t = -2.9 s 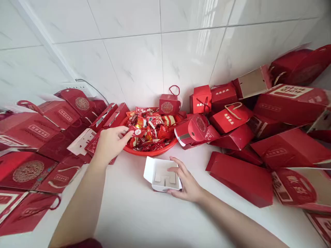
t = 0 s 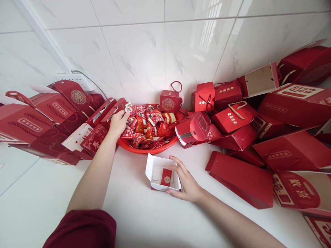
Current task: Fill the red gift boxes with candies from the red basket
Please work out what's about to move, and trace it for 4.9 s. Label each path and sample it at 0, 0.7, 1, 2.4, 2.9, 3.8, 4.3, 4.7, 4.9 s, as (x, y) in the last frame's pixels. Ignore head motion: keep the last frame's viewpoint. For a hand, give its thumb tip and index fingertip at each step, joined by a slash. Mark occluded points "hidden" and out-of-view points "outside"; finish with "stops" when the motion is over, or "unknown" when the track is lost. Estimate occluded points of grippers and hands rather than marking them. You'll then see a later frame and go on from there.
dark red candy with white print: (128, 108) (145, 134) (165, 182) stops
red candy with gold character: hidden hidden hidden hidden hidden (129, 104) (151, 122) (163, 176) (163, 176)
left hand: (130, 112)/(133, 114) (149, 125)/(150, 128) (129, 114)/(131, 107) unknown
right hand: (167, 192)/(167, 168) (168, 193)/(171, 161) (168, 192)/(169, 162) (167, 193)/(167, 165) (167, 193)/(167, 166) (167, 193)/(167, 166) (167, 193)/(167, 166) (182, 194)/(181, 158) (200, 171)/(192, 157)

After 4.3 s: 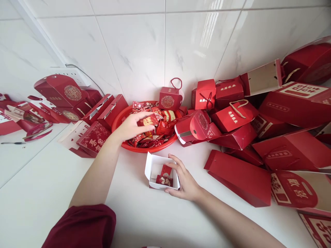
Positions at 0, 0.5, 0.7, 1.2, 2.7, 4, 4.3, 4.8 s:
small red gift box with white lining: (163, 174) (162, 180) (162, 180) (162, 181) (156, 185) hidden (74, 143) (78, 137)
red candy with gold character: (149, 121) (162, 177) (162, 177) (162, 177) hidden hidden hidden hidden
left hand: (153, 127)/(152, 114) (148, 160)/(152, 151) (132, 165)/(138, 160) (147, 187)/(157, 176) (155, 192)/(157, 168) unknown
right hand: (166, 194)/(166, 166) (181, 195)/(180, 159) (200, 172)/(192, 158) (170, 204)/(175, 174) (178, 191)/(175, 177) (176, 192)/(172, 179) (176, 191)/(171, 178) (176, 187)/(171, 176)

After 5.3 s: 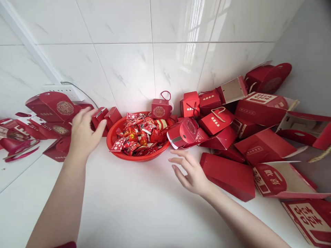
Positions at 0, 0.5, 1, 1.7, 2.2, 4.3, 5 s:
red gift box with rounded flaps and red cord: (183, 134) (185, 134) (178, 188) (171, 185) (171, 186) (164, 178) (167, 176)
left hand: (107, 122)/(97, 111) (153, 168)/(164, 159) (176, 182)/(170, 189) (167, 175)/(154, 184) (151, 181)/(161, 184) (159, 174)/(164, 173) (161, 194)/(170, 165)
right hand: (176, 168)/(170, 160) (194, 144)/(191, 128) (179, 166)/(170, 165) (181, 179)/(185, 181) (193, 181)/(185, 190) (170, 189)/(175, 195) (158, 139)/(153, 141)

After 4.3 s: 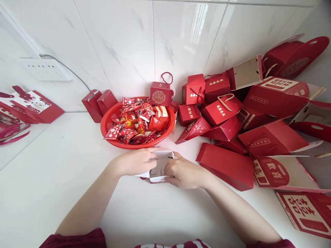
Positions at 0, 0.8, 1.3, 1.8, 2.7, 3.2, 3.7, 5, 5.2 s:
red candy with gold edges: hidden hidden hidden hidden hidden hidden hidden (154, 126) (159, 170)
left hand: (155, 164)/(160, 163) (156, 184)/(167, 154) (155, 182)/(166, 159) (155, 182)/(166, 157) (158, 184)/(161, 161) (158, 184)/(163, 161) (159, 186)/(166, 160) (121, 135)/(124, 137) (120, 135)/(123, 136)
right hand: (167, 179)/(171, 185) (155, 127)/(150, 129) (147, 121)/(144, 119) (143, 135)/(140, 141) (138, 140)/(131, 143) (138, 136)/(133, 139) (149, 123)/(151, 122) (152, 130)/(148, 124) (162, 154)/(155, 157)

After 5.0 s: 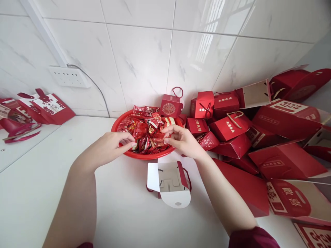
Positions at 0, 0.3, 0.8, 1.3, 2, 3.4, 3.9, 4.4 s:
red candy with gold edges: (165, 136) (170, 183) (176, 181) stops
red candy with pale lettering: hidden hidden hidden hidden (127, 123) (166, 179) stops
left hand: (135, 142)/(136, 145) (134, 142)/(135, 143) (135, 139)/(136, 140) (130, 124)/(131, 124) (125, 125)/(128, 124) unknown
right hand: (166, 140)/(162, 133) (177, 166)/(170, 169) (183, 172)/(182, 177) (188, 168)/(185, 174) (191, 170)/(189, 175) (190, 173)/(189, 176) (189, 172)/(187, 174) (189, 171)/(187, 173)

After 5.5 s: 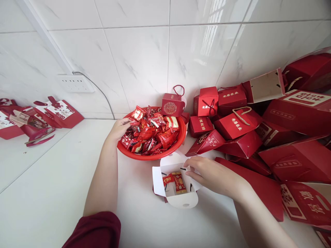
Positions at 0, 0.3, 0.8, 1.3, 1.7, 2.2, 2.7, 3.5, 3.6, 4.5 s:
red gift box with rounded flaps and red cord: (177, 183) (177, 183) (176, 182) (177, 183) (180, 194) (186, 199) (186, 198) (171, 198) (167, 197) (148, 193)
red and white wrapped candy: hidden hidden (127, 120) (174, 176) (177, 201) hidden hidden hidden hidden hidden
left hand: (136, 121)/(138, 121) (137, 121)/(137, 126) (130, 118)/(127, 119) (175, 159)/(174, 159) (148, 173)/(149, 179) (177, 207)/(173, 178) (175, 187)/(171, 167) (166, 202)/(171, 186) (159, 194)/(167, 183) (152, 206)/(153, 178)
right hand: (188, 170)/(188, 173) (189, 170)/(188, 173) (189, 171)/(189, 174) (190, 171)/(187, 172) (206, 163)/(196, 160) (196, 228)/(187, 171) (188, 187)/(190, 162) (182, 196)/(176, 188) (178, 201)/(173, 189) (177, 205)/(173, 188)

